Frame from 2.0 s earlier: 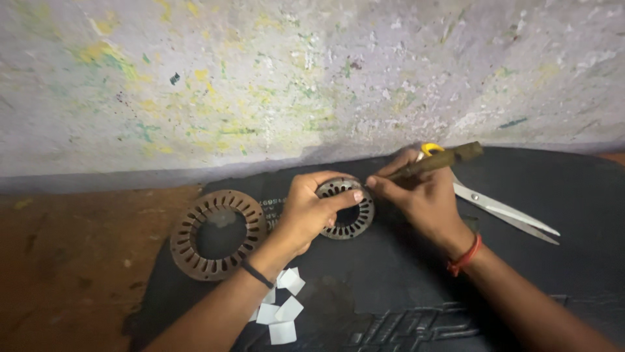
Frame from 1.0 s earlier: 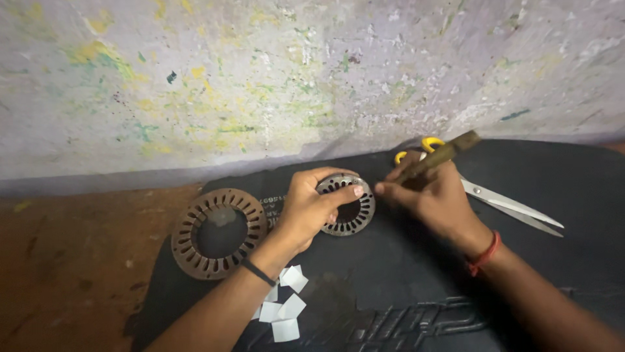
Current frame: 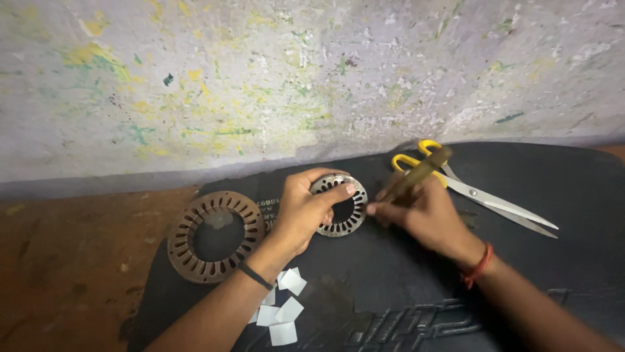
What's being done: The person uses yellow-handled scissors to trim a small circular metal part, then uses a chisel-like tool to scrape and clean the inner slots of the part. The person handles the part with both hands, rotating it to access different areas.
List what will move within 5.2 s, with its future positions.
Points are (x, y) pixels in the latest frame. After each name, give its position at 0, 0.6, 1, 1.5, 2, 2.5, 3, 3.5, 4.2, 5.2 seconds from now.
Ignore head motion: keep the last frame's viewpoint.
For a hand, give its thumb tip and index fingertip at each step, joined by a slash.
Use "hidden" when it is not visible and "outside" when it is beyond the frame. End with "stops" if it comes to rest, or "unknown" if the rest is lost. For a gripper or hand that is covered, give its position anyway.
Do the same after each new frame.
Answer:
small slotted metal stator ring: (339, 205) (333, 210) (326, 210) (340, 208) stops
screwdriver-like scraper with olive handle: (412, 178) (429, 171) (425, 190) (417, 156) (408, 149) (408, 142) (404, 146) (405, 160) (415, 156) (405, 179)
left hand: (351, 187)/(350, 179) (347, 188)/(337, 181) (345, 189)/(335, 180) (354, 182)/(348, 178) stops
right hand: (374, 208)/(383, 201) (383, 190)/(387, 185) (379, 199)/(382, 192) (380, 184)/(382, 177) (373, 182)/(378, 176) (370, 177)/(375, 170) (370, 184)/(378, 182) (372, 193)/(379, 190) (377, 187)/(382, 183) (375, 206)/(386, 199)

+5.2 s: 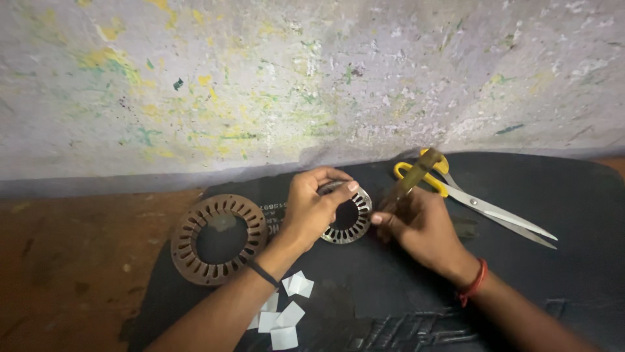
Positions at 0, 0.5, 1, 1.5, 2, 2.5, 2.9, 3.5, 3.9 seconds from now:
small slotted metal stator ring: (344, 212) (342, 210) (342, 209) (349, 226) (340, 218) (340, 195) (335, 204) stops
screwdriver-like scraper with olive handle: (407, 184) (406, 187) (445, 163) (463, 162) (430, 198) (441, 213) (428, 183) (418, 188) (422, 191)
left hand: (357, 184)/(354, 183) (351, 180)/(348, 180) (352, 182)/(349, 182) (376, 254)/(376, 196) (362, 246)/(348, 178) (369, 217)/(334, 161) (355, 198)/(335, 171) (353, 196)/(349, 182) (354, 196)/(350, 184)
right hand: (377, 210)/(388, 203) (374, 215)/(382, 209) (402, 180)/(408, 177) (409, 174)/(413, 171) (390, 199)/(389, 193) (396, 209)/(399, 202) (383, 189)/(383, 178) (370, 195)/(374, 189) (372, 196)/(378, 190)

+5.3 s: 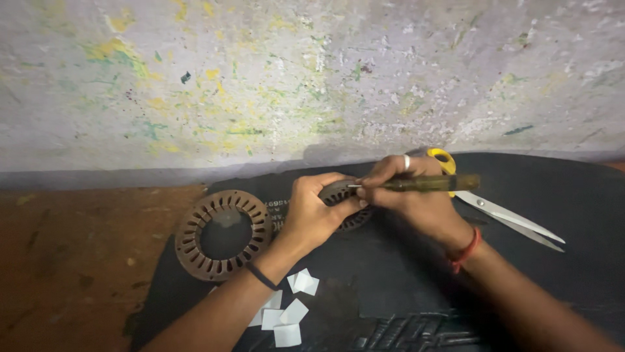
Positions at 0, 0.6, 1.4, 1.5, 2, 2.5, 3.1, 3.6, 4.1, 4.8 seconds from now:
small slotted metal stator ring: (345, 204) (347, 205) (347, 201) (347, 206) (348, 207) (350, 208) (350, 204) (355, 215) (345, 200) (350, 205)
screwdriver-like scraper with olive handle: (415, 183) (438, 189) (425, 182) (431, 186) (432, 187) (415, 186) (439, 187) (441, 190) (438, 191) (435, 188)
right hand: (374, 193)/(377, 188) (384, 196)/(389, 192) (376, 188)/(381, 184) (379, 190)/(385, 186) (378, 193)/(383, 189) (372, 197)/(375, 191) (387, 191)/(395, 188) (389, 197)/(395, 191) (386, 193)/(393, 191) (379, 193)/(385, 190)

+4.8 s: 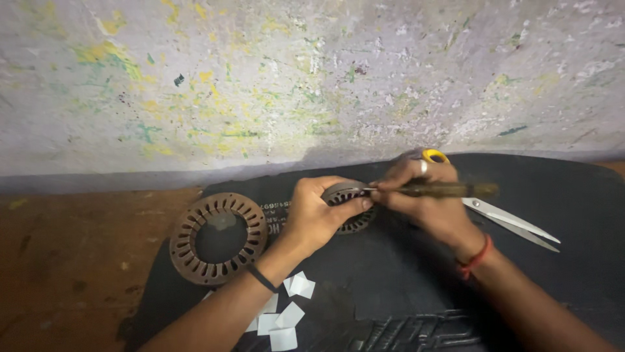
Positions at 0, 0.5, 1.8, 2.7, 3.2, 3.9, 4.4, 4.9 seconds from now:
screwdriver-like scraper with olive handle: (432, 190) (415, 191) (429, 189) (416, 182) (434, 185) (416, 181) (434, 186) (435, 187)
left hand: (368, 202)/(365, 191) (368, 201)/(367, 190) (361, 192)/(361, 183) (364, 200)/(358, 195) (367, 199)/(362, 193) (366, 201)/(361, 197) (356, 195)/(355, 184) (361, 201)/(358, 188)

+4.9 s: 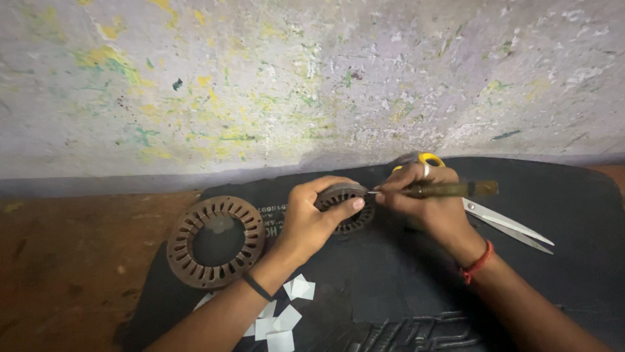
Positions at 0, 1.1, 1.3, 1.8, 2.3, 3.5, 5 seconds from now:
screwdriver-like scraper with olive handle: (433, 190) (426, 240) (440, 213) (401, 184) (428, 183) (428, 195) (426, 192)
left hand: (359, 204)/(357, 191) (366, 218)/(366, 200) (365, 213)/(358, 199) (356, 196)/(354, 189) (355, 198)/(354, 189) (361, 203)/(355, 192) (361, 202)/(357, 192)
right hand: (382, 197)/(389, 192) (376, 219)/(375, 201) (396, 201)/(381, 187) (386, 206)/(390, 212) (402, 207)/(396, 199) (379, 196)/(388, 191) (377, 196)/(387, 195)

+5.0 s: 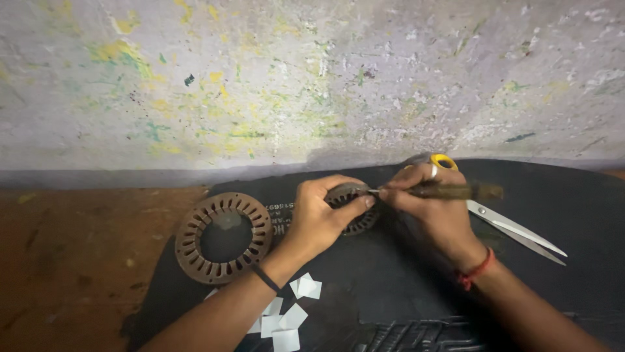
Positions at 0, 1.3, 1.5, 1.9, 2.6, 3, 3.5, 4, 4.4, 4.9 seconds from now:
screwdriver-like scraper with olive handle: (436, 192) (412, 183) (435, 184) (419, 190) (426, 190) (435, 186) (452, 178) (436, 196) (457, 178) (434, 181)
left hand: (370, 200)/(366, 190) (372, 203)/(368, 192) (375, 203)/(370, 191) (376, 203)/(368, 183) (373, 203)/(368, 192) (379, 204)/(374, 193) (373, 206)/(368, 193) (362, 203)/(361, 189) (365, 203)/(350, 180) (372, 204)/(368, 191)
right hand: (386, 194)/(396, 193) (368, 194)/(375, 190) (379, 193)/(389, 189) (370, 196)/(375, 191) (380, 196)/(383, 191) (389, 195)/(395, 188) (409, 192)/(415, 186) (405, 218)/(402, 212) (415, 191)/(415, 183) (393, 193)/(395, 185)

